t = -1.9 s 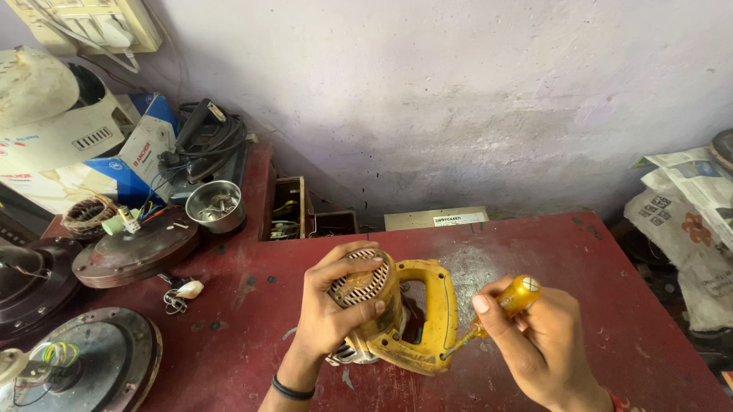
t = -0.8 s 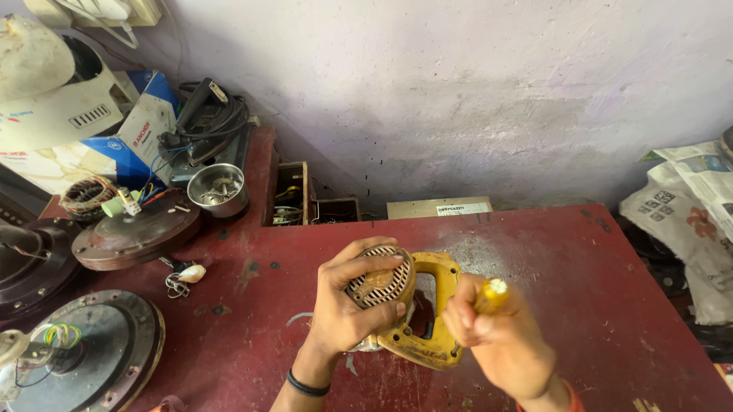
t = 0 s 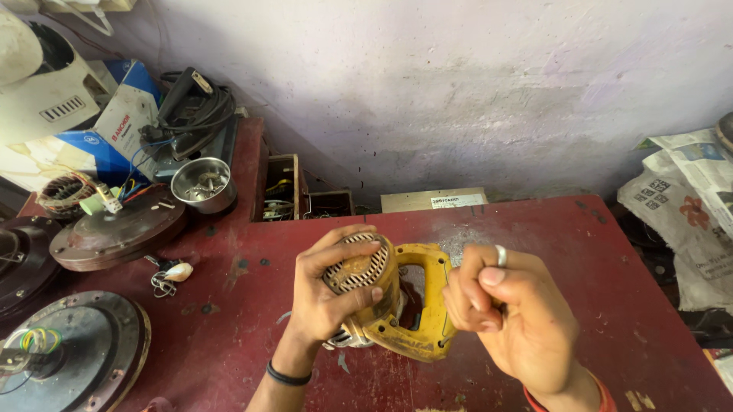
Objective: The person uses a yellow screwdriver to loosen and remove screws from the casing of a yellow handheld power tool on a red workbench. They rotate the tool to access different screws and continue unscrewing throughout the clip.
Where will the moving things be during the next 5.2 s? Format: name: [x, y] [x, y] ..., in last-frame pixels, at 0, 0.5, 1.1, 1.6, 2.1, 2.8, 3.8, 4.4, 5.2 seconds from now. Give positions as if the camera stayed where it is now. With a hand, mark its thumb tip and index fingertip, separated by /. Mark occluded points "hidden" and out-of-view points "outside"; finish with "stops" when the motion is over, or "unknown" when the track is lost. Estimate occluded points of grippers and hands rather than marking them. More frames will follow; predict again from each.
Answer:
yellow screwdriver: hidden hidden hidden [441, 249] [426, 256] [431, 257] [420, 266] [425, 278] [436, 268]
yellow handheld power tool: [387, 298] [387, 300] [376, 284] [357, 270] [358, 264] [359, 263] [362, 262] [366, 271] [359, 285]
left hand: [378, 296]/[378, 248] [377, 304]/[381, 251] [365, 284]/[349, 246] [362, 278]/[333, 227] [365, 281]/[337, 227] [358, 281]/[338, 225] [363, 289]/[344, 233] [361, 285]/[345, 234] [355, 276]/[339, 231]
right hand: [498, 275]/[497, 308] [453, 304]/[483, 335] [490, 265]/[485, 301] [458, 180]/[463, 214] [441, 204]/[460, 233] [456, 194]/[440, 217] [448, 213]/[459, 252] [432, 213]/[436, 237] [453, 206]/[437, 236]

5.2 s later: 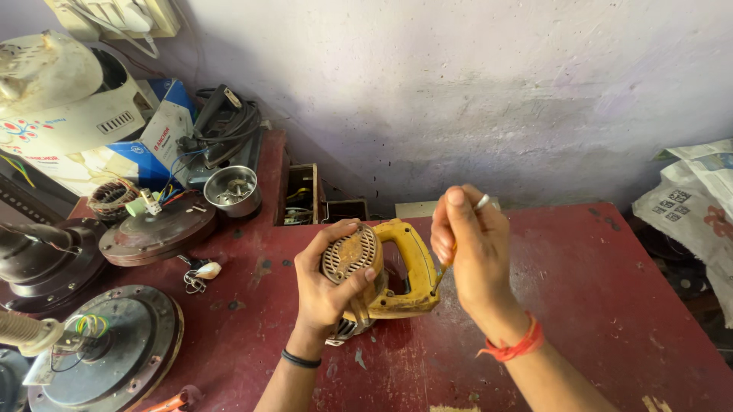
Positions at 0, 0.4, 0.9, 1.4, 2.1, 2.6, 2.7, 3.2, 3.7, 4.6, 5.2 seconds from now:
yellow screwdriver: [447, 261] [443, 255] [450, 259] [441, 287] [445, 281] [446, 280] [442, 280] [436, 278] [436, 267] [443, 264] [445, 271]
right hand: [462, 203]/[447, 232] [446, 206]/[435, 228] [464, 203]/[446, 225] [424, 230]/[428, 268] [453, 204]/[450, 239] [436, 208]/[437, 236] [432, 209]/[444, 231] [417, 239]/[437, 237] [441, 250]/[435, 252] [429, 231]/[467, 237] [455, 235]/[473, 240]

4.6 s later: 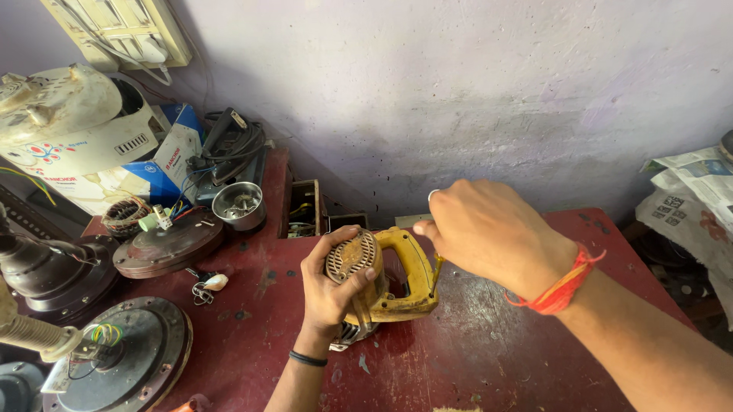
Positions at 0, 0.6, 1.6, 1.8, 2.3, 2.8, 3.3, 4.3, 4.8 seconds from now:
yellow screwdriver: [439, 261] [441, 268] [439, 275] [432, 253] [438, 249] [443, 257] [446, 243] [457, 239] [484, 251]
left hand: [373, 271]/[359, 234] [375, 272]/[359, 233] [376, 272]/[360, 233] [374, 271]/[360, 234] [377, 273]/[361, 234] [369, 270]/[363, 237] [432, 280]/[449, 237] [454, 279]/[445, 274] [425, 313]/[426, 282]
right hand: [424, 230]/[459, 236] [449, 235]/[466, 239] [450, 240]/[451, 237] [439, 253]/[421, 249] [408, 246]/[421, 230] [428, 221]/[439, 207] [449, 241]/[439, 216] [449, 239]/[455, 210] [502, 231]/[504, 228]

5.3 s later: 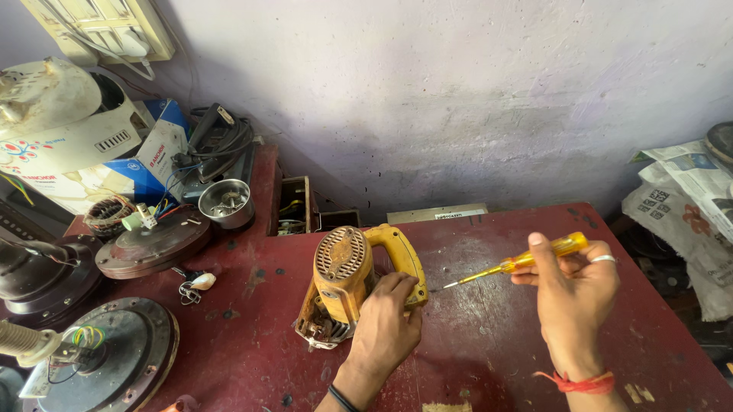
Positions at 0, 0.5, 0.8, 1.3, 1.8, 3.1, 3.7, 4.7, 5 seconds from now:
yellow screwdriver: [513, 263] [493, 265] [447, 255] [496, 258] [434, 235] [497, 256] [425, 253] [390, 242] [377, 262]
yellow handheld power tool: [360, 284] [363, 285] [362, 285] [364, 284] [366, 285] [360, 283] [362, 278] [359, 297] [355, 299]
left hand: [414, 309]/[412, 282] [403, 316]/[405, 274] [408, 317]/[406, 275] [408, 313]/[408, 280] [404, 312]/[406, 280] [388, 327]/[390, 307] [326, 320]/[317, 313] [393, 280]/[381, 266] [381, 274]/[382, 258]
right hand: [539, 239]/[556, 246] [505, 240]/[533, 253] [423, 255]/[456, 268] [505, 229]/[528, 240] [414, 228]/[436, 232] [511, 233]/[535, 248] [426, 241]/[443, 237] [376, 251]/[387, 239] [367, 207]/[370, 228]

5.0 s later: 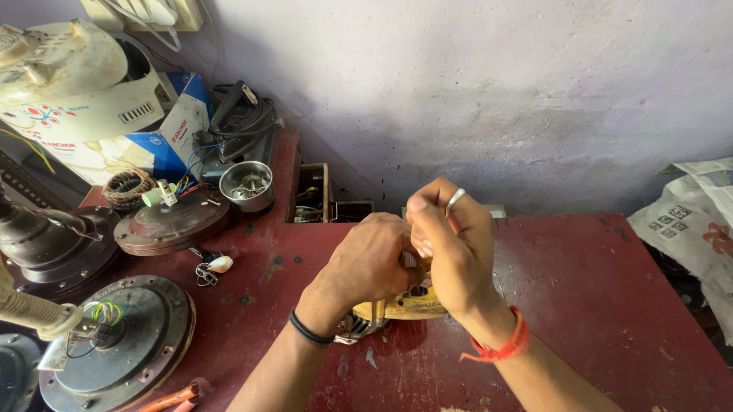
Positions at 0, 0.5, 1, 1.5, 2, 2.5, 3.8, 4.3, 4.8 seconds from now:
yellow screwdriver: [425, 263] hidden hidden hidden hidden hidden [438, 241] [439, 236] [425, 229]
left hand: [415, 273]/[418, 257] [417, 275]/[420, 248] [421, 270]/[420, 253] [417, 268]/[414, 254] [411, 268]/[408, 261] [421, 277]/[412, 256] [431, 274]/[423, 241] [439, 274]/[429, 249] [443, 265]/[427, 246]
right hand: [419, 202]/[418, 226] [418, 212]/[437, 239] [418, 188]/[424, 225] [418, 180]/[408, 209] [431, 185]/[416, 211] [411, 201]/[410, 236] [442, 225]/[449, 205] [452, 225]/[444, 200] [458, 230]/[449, 188]

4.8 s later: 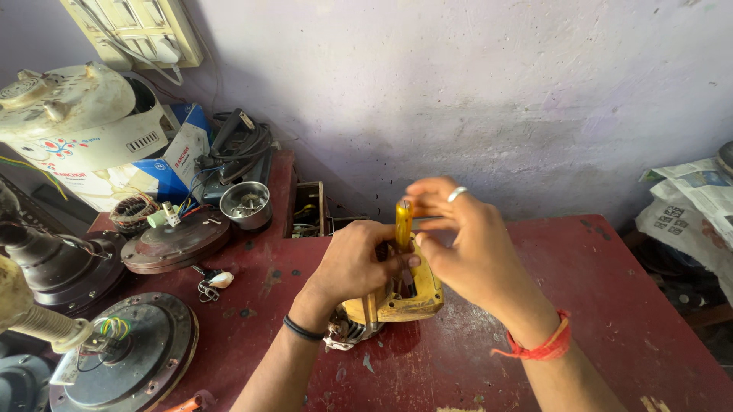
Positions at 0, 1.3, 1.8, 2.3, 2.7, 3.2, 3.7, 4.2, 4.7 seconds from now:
yellow screwdriver: [403, 232] [296, 288] stops
yellow handheld power tool: [383, 293] [373, 281] stops
left hand: [421, 264]/[407, 248] [301, 291]/[295, 305] stops
right hand: [428, 230]/[417, 193] [398, 293]/[413, 287] stops

